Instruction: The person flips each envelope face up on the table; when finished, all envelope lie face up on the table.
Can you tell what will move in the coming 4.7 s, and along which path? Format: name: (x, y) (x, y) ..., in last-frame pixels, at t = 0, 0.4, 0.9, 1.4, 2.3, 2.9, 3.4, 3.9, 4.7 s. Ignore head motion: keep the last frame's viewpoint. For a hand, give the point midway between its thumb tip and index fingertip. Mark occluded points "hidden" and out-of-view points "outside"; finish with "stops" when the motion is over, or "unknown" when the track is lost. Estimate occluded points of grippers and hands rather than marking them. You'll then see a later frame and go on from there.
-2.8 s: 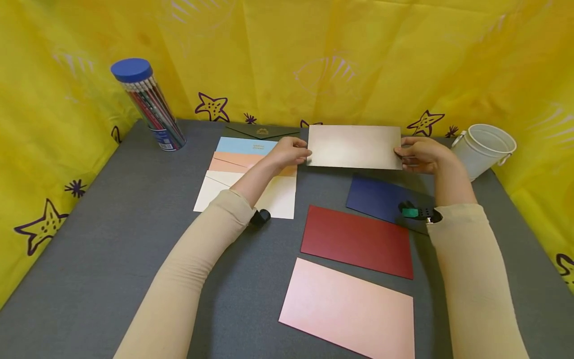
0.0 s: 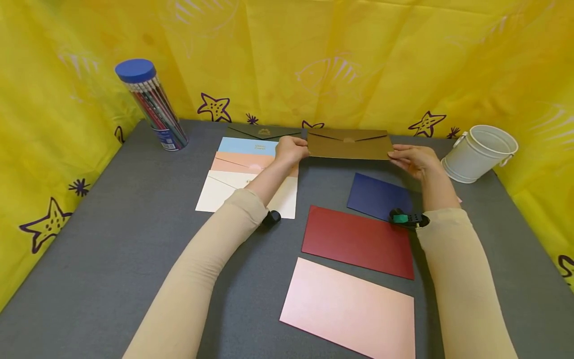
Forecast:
left hand: (306, 148) (305, 145) (304, 146) (307, 148) (313, 147) (346, 169) (358, 183) stops
right hand: (390, 150) (389, 149) (384, 151) (384, 151) (386, 147) (399, 156) (416, 181) (442, 202) (447, 207)

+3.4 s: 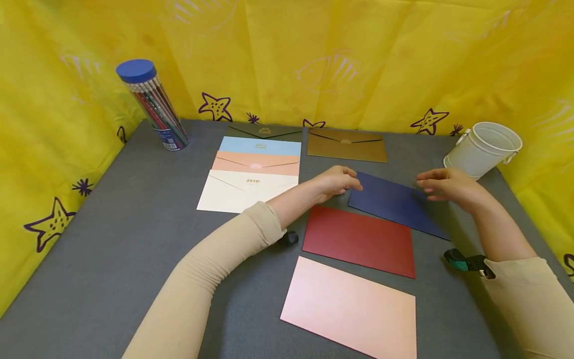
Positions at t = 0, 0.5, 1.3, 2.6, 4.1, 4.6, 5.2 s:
navy blue envelope: (397, 203) (397, 203) (397, 202) (371, 164) (360, 159) (354, 159) (351, 158)
left hand: (358, 181) (360, 186) (357, 182) (321, 156) (313, 151) (310, 155) (308, 158)
right hand: (418, 179) (444, 200) (449, 206) (422, 163) (411, 159) (400, 164) (395, 161)

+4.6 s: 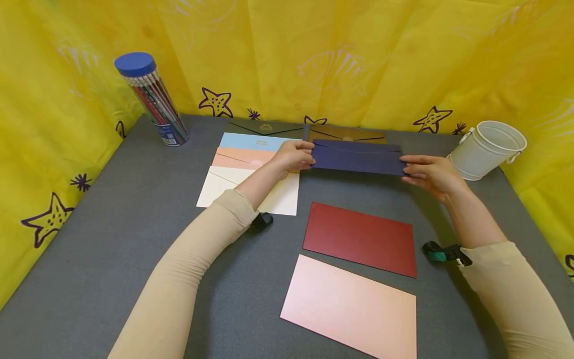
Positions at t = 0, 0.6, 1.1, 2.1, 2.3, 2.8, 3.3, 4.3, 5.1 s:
left hand: (312, 153) (309, 156) (309, 157) (310, 157) (309, 157) (316, 155) (330, 188) (321, 214) (317, 212)
right hand: (403, 162) (397, 159) (394, 163) (392, 162) (392, 162) (390, 161) (383, 176) (377, 222) (380, 222)

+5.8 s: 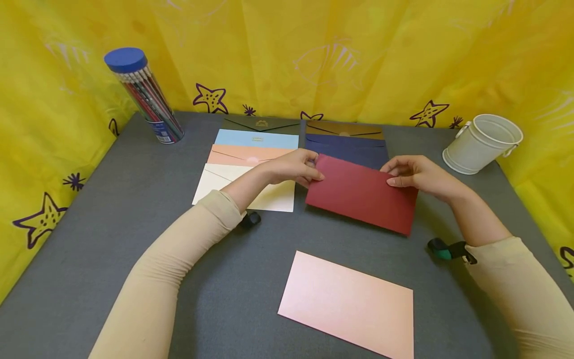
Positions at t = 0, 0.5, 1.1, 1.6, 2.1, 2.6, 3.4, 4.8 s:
dark red envelope: (363, 193) (362, 175) (357, 148) (360, 144) (360, 146) (357, 157) (350, 168) (350, 168)
left hand: (319, 176) (314, 161) (308, 143) (307, 144) (306, 144) (304, 149) (303, 160) (309, 161)
right hand: (383, 179) (391, 160) (405, 155) (408, 153) (407, 154) (401, 156) (392, 167) (392, 167)

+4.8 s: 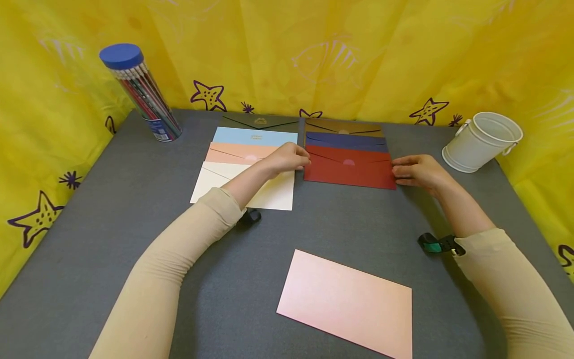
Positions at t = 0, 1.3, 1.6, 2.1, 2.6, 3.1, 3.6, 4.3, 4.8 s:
pink envelope: (345, 300) (345, 300) (345, 300) (345, 302) (347, 291) (340, 239) (336, 206) (353, 176) (358, 159)
left hand: (308, 159) (340, 258) (338, 270) (329, 277) (328, 263) (322, 218) (313, 183) (300, 160) (305, 144)
right hand: (391, 166) (366, 187) (363, 192) (362, 197) (358, 205) (360, 207) (377, 200) (394, 174) (405, 161)

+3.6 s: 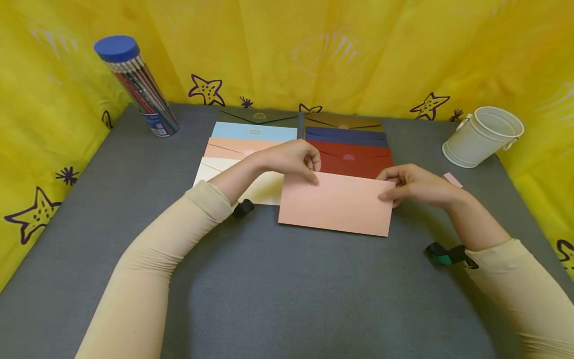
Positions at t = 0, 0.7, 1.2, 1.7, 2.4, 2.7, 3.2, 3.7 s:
pink envelope: (336, 202) (353, 172) (359, 155) (356, 146) (352, 152) (353, 157) (354, 168) hidden
left hand: (313, 179) (301, 156) (306, 140) (302, 135) (298, 142) (302, 148) (303, 161) unknown
right hand: (378, 197) (395, 170) (406, 157) (410, 153) (402, 158) (404, 157) (402, 162) unknown

